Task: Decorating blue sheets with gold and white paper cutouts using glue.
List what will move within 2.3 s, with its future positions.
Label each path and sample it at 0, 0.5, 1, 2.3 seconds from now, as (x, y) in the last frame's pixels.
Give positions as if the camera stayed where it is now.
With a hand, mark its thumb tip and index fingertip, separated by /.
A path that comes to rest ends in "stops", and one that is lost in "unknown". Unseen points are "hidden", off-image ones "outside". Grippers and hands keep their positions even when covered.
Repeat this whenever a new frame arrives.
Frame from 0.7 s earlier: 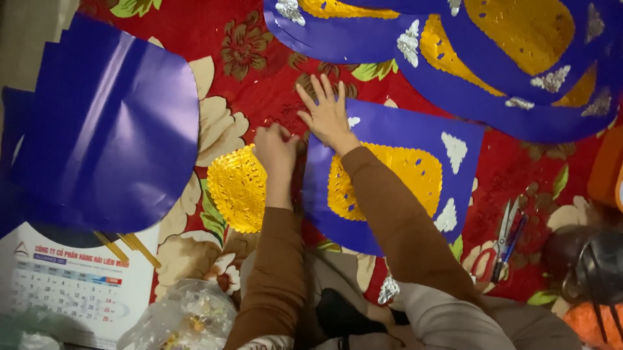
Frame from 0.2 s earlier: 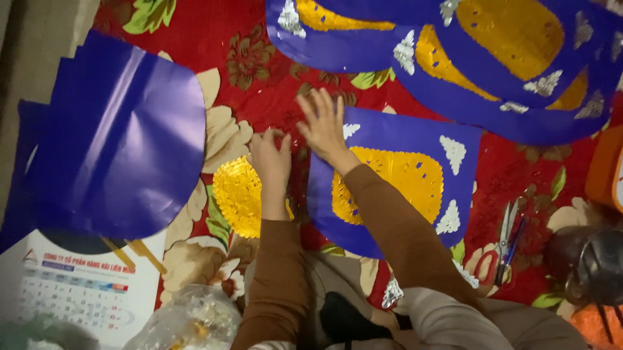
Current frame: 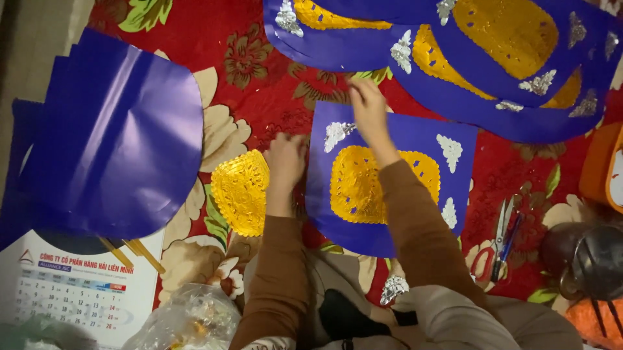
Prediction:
silver-white foil corner cutout: (393, 289) (393, 289) (393, 289) (437, 279)
left hand: (304, 149)/(304, 141) (321, 164)/(328, 142) (317, 162)/(327, 143) (414, 242)/(418, 234)
right hand: (351, 89)/(344, 81) (361, 130)/(344, 116) (348, 132)/(327, 125) (427, 263)/(427, 258)

